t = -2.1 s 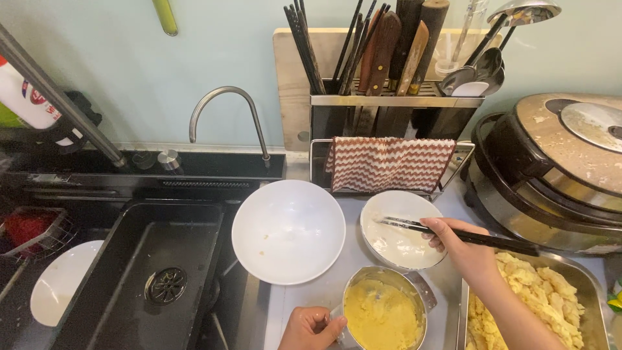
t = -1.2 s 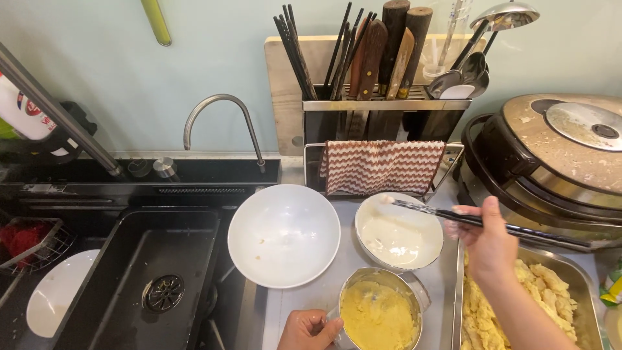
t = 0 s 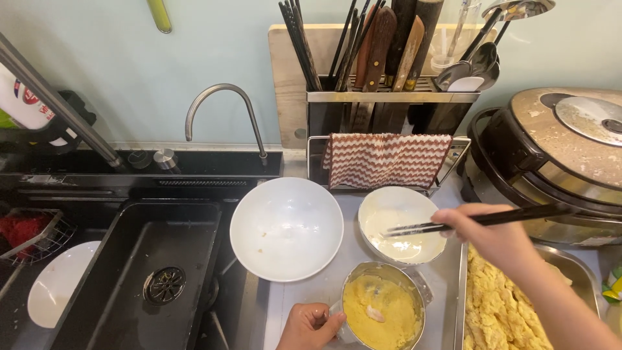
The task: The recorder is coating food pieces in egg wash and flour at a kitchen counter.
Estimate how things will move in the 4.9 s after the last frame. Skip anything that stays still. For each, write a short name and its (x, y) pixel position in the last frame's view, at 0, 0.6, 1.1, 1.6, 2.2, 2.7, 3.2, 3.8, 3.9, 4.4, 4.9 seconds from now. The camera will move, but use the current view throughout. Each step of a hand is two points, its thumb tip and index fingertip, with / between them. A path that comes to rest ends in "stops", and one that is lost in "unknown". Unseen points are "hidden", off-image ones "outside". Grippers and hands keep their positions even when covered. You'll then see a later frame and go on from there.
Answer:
pair of black chopsticks: (476, 221) (493, 216) (539, 221) (457, 282) (452, 229) (496, 220) (486, 210) (468, 214) (473, 210) (465, 216) (481, 208)
left hand: (341, 316)/(326, 335) (341, 315)/(329, 334) (342, 315)/(338, 331) (341, 317)/(331, 334) (342, 317)/(328, 335) (340, 316)/(330, 333) (340, 316)/(330, 332) stops
right hand: (436, 211)/(436, 222) (486, 190)/(461, 214) (530, 189)/(503, 215) (417, 288)/(419, 293) (419, 225)/(416, 235) (481, 196)/(466, 215) (463, 192)/(450, 203) (439, 198)/(433, 209) (453, 189)/(441, 203) (435, 204)/(433, 207) (476, 181)/(450, 202)

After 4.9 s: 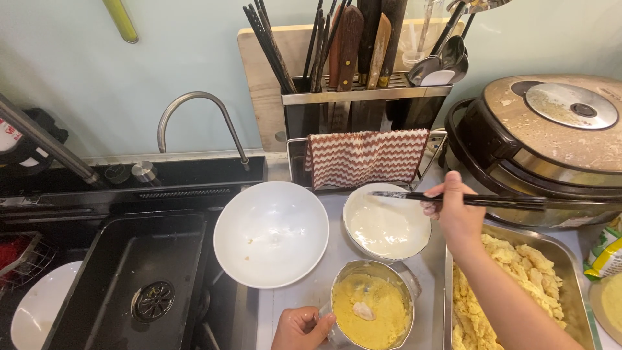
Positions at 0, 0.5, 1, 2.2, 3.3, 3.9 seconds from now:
pair of black chopsticks: (458, 199) (489, 216) (440, 265) (466, 191) (454, 213) (457, 194)
right hand: (451, 174)/(429, 196) (491, 187)/(465, 213) (403, 252)/(406, 275) (439, 176)/(430, 189) (423, 207)/(420, 215) (437, 173)/(423, 190)

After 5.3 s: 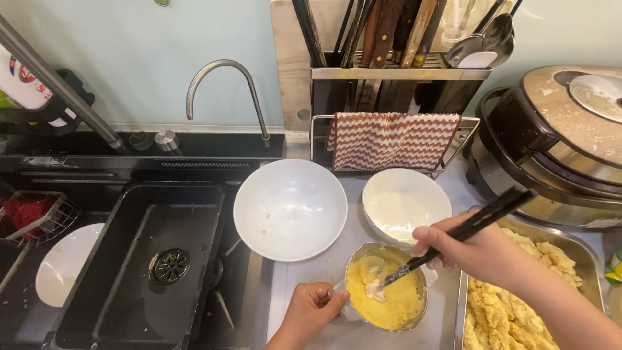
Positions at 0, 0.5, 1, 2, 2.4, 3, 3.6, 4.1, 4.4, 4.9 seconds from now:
pair of black chopsticks: (457, 236) (491, 171) (392, 158) stops
right hand: (411, 235)/(413, 253) (465, 150)/(452, 190) (396, 155)/(405, 154) (371, 302)/(357, 280) (369, 306)/(357, 279) (371, 308)/(359, 261) (372, 308)/(356, 287) (370, 310)/(350, 270) (371, 311)/(355, 289) (373, 300)/(355, 264)

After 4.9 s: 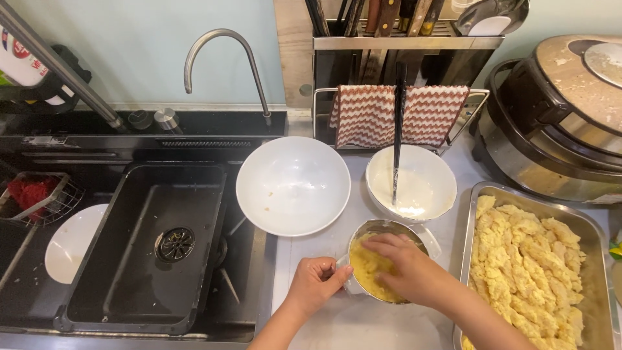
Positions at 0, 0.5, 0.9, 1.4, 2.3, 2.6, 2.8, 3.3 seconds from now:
right hand: (380, 277)/(361, 242) (377, 277)/(362, 259) (373, 279)/(361, 260) (371, 281)/(360, 258) (379, 265)/(363, 242) (374, 259)/(360, 246) (376, 251)/(357, 244) (376, 270)/(368, 245)

